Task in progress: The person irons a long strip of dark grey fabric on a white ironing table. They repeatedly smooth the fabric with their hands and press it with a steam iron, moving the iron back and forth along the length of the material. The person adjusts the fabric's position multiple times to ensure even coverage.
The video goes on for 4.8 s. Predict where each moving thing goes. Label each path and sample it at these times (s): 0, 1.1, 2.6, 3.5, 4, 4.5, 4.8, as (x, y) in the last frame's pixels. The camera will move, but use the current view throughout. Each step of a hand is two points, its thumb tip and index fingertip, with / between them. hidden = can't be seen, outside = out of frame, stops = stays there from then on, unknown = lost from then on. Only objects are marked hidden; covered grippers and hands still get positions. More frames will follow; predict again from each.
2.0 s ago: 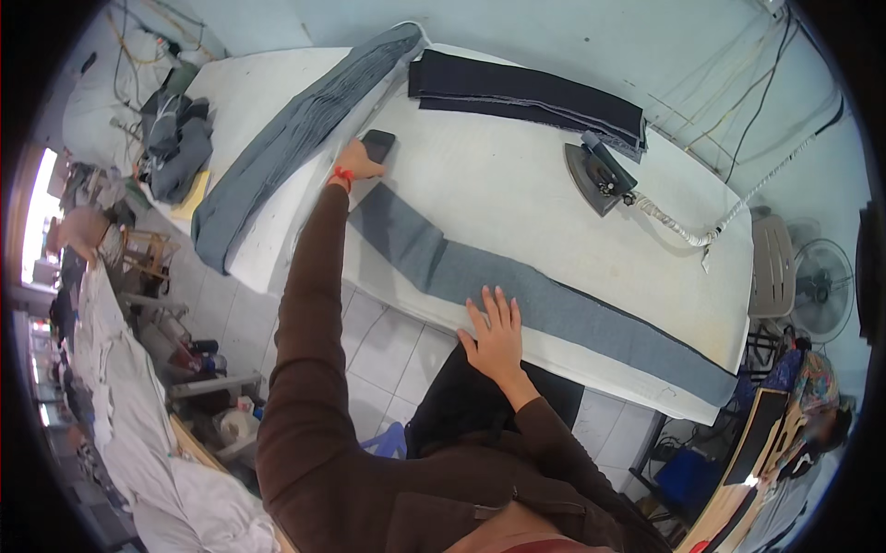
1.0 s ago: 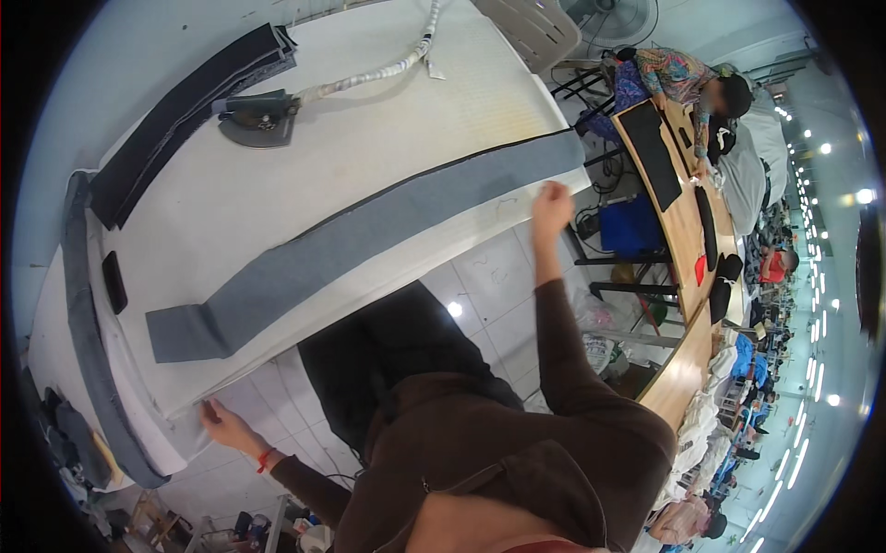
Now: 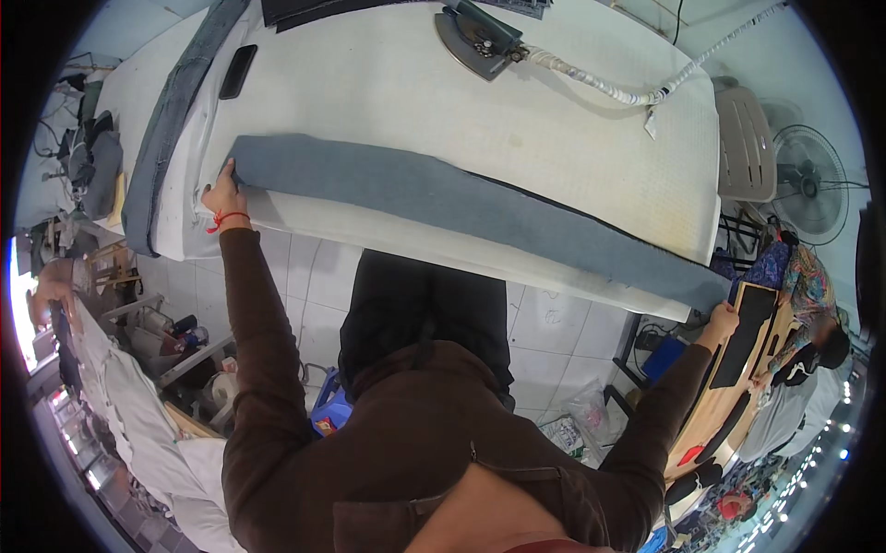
long grey fabric strip: (478, 209) (453, 194) (360, 179) stops
steam iron: (479, 39) (479, 39) (503, 178) (496, 175) (484, 172) (474, 172) (468, 172)
left hand: (231, 155)/(218, 170) (439, 162)/(441, 149) (445, 191)/(454, 170) (410, 171)/(423, 161) (412, 169)/(424, 157) (393, 170)/(409, 159) (394, 167)/(409, 155)
right hand: (723, 298)/(724, 303) (483, 154)/(484, 150) (493, 165)/(528, 167) (483, 174)/(518, 168) (466, 173)/(504, 165) (457, 173)/(495, 163) (450, 174)/(488, 161)

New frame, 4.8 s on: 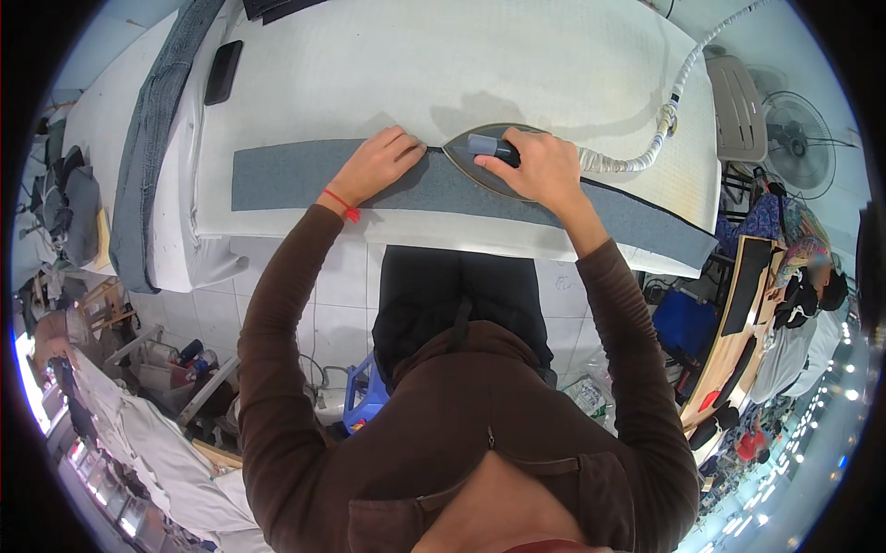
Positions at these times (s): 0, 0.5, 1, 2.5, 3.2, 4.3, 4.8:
long grey fabric strip: (457, 185) (457, 185) (457, 185) (457, 185) (457, 185) (387, 201) (387, 203)
steam iron: (493, 158) (487, 158) (496, 152) (457, 150) (472, 151) (439, 147) (432, 148)
left hand: (406, 161)/(422, 146) (397, 158)/(412, 144) (392, 159)/(403, 146) (262, 175)/(323, 119) (360, 149)/(356, 131) (365, 159)/(374, 145) (350, 155)/(358, 141)
right hand: (476, 162)/(508, 145) (470, 162)/(503, 146) (480, 153)/(511, 139) (439, 148)/(472, 134) (455, 147)/(488, 136) (414, 148)/(450, 132) (407, 151)/(443, 133)

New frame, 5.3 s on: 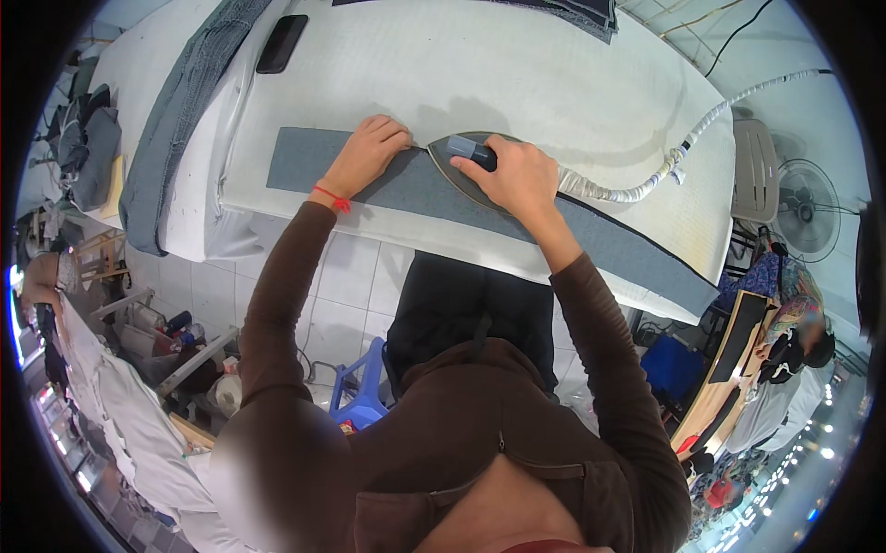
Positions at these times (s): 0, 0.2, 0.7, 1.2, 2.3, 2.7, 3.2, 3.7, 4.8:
long grey fabric strip: (479, 210) (478, 207) (476, 212) (476, 213) (532, 215) (504, 212) (506, 211) (493, 212) (497, 233)
steam iron: (475, 166) (475, 166) (471, 166) (469, 166) (507, 82) stops
left hand: (400, 153)/(408, 143) (393, 149)/(398, 142) (386, 160)/(395, 148) (378, 151)/(392, 141) (265, 169)/(245, 175) (284, 157)/(259, 160) (284, 153)/(269, 151) (261, 160)/(247, 160) (408, 182)/(410, 171)
right hand: (455, 163)/(491, 157) (454, 165)/(489, 155) (452, 165)/(486, 155) (448, 162)/(483, 154) (670, 309)/(668, 308) (688, 306)/(679, 311) (690, 305)/(685, 308) (694, 303)/(690, 305) (438, 190)/(434, 182)

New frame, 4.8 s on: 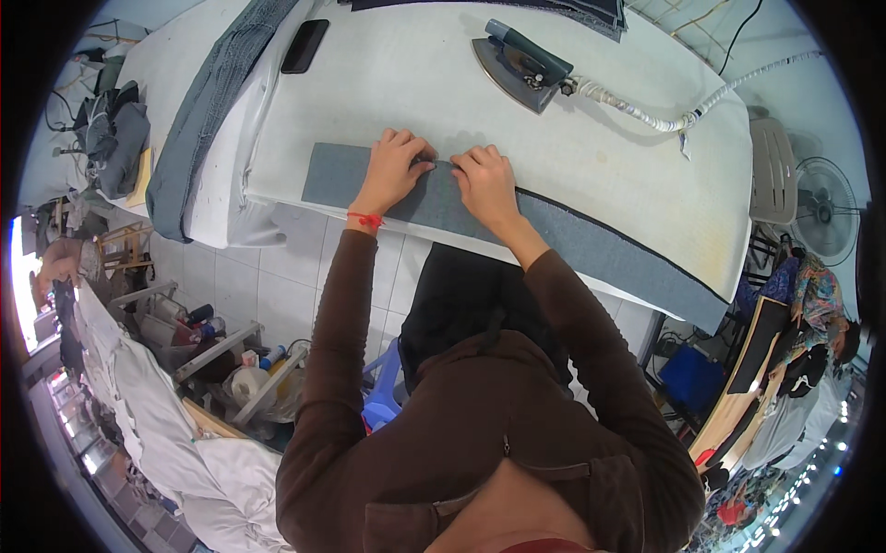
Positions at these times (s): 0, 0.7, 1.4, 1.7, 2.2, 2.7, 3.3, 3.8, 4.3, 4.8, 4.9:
long grey fabric strip: (515, 217) (518, 225) (508, 216) (497, 209) (497, 213) (499, 209) (485, 188) (494, 191) (501, 195) stops
steam iron: (522, 66) (522, 66) (518, 94) (505, 157) (502, 168) (490, 164) (502, 155) (490, 145) (486, 138) stops
left hand: (425, 166)/(427, 155) (440, 201)/(445, 171) (414, 155)/(401, 165) (418, 150)/(405, 162) (414, 149)/(409, 158) (415, 143)/(406, 148) (397, 150)/(405, 141) (402, 154)/(410, 143) (403, 143)/(414, 130) stops
right hand: (455, 173)/(451, 165) (468, 196)/(461, 181) (501, 72)/(530, 76) (498, 138)/(531, 141) (495, 163)/(526, 156) (480, 164)/(515, 154) (496, 155)/(528, 147) (478, 148)/(513, 142) (476, 143)/(511, 136) stops

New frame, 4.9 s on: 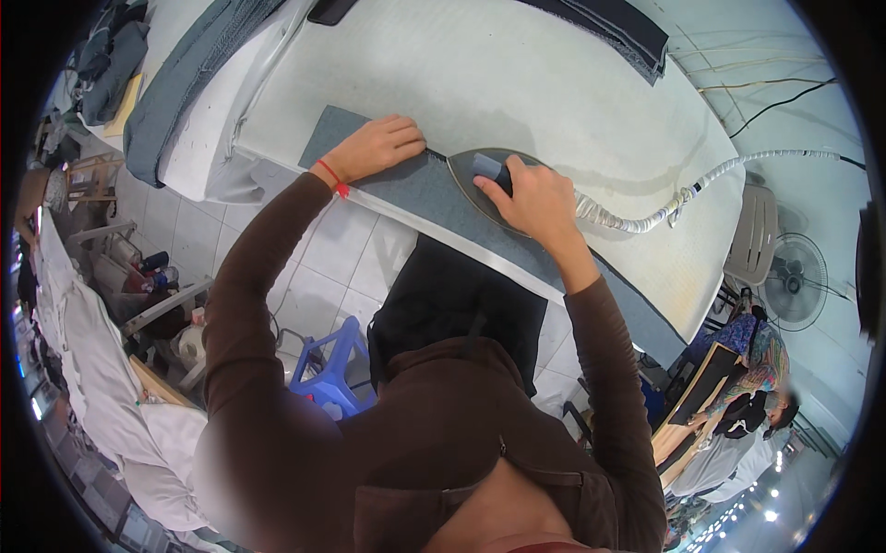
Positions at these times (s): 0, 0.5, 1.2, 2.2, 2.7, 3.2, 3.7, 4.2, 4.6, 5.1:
steam iron: (493, 182) (489, 178) (516, 191) (467, 183) (452, 174) (436, 169) (430, 167) (430, 167) (416, 161) (423, 162)
left hand: (408, 154)/(420, 143) (396, 145)/(403, 138) (392, 153)/(400, 144) (378, 155)/(389, 143) (370, 140)/(376, 132) (360, 146)/(368, 135) (356, 134)/(364, 127) (346, 134)/(351, 125) (342, 140)/(348, 131) (333, 128)/(332, 121)
right hand: (477, 182)/(515, 181) (474, 176)/(511, 173) (504, 188)/(538, 187) (451, 179)/(491, 176) (434, 167)/(476, 161) (415, 161)/(458, 156) (408, 161)/(453, 156) (406, 161)/(451, 156) (394, 152)/(439, 147) (402, 154)/(444, 146)

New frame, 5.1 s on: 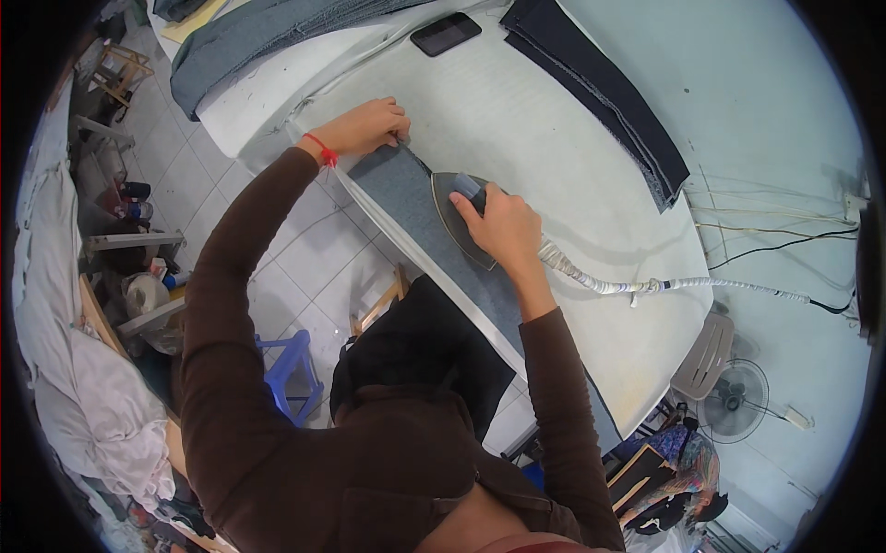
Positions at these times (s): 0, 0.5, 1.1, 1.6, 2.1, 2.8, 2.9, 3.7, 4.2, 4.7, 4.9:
long grey fabric strip: (491, 289) (486, 285) (485, 283) (485, 281) (490, 287) (488, 286) (487, 285) (481, 277) (477, 267) (469, 259) (469, 259)
steam iron: (468, 212) (462, 209) (453, 201) (454, 199) (476, 218) (461, 207) (457, 201) (447, 190) (438, 178) (428, 168) (419, 163)
left hand: (394, 145)/(398, 139) (386, 145)/(398, 141) (397, 146)/(392, 138) (401, 139)/(387, 137) (394, 136)/(390, 138) (389, 140)/(383, 134) (387, 139)/(381, 135) (394, 138)/(387, 140) (388, 138)/(384, 140) (358, 118)/(354, 116) (347, 120)/(347, 115)
right hand: (456, 197)/(489, 206) (449, 194)/(483, 203) (441, 184)/(476, 192) (443, 183)/(476, 192) (468, 203)/(496, 210) (450, 189)/(480, 197) (446, 184)/(477, 193) (434, 170)/(467, 178) (425, 161)/(460, 170) (413, 150)/(450, 160) (404, 143)/(444, 152)

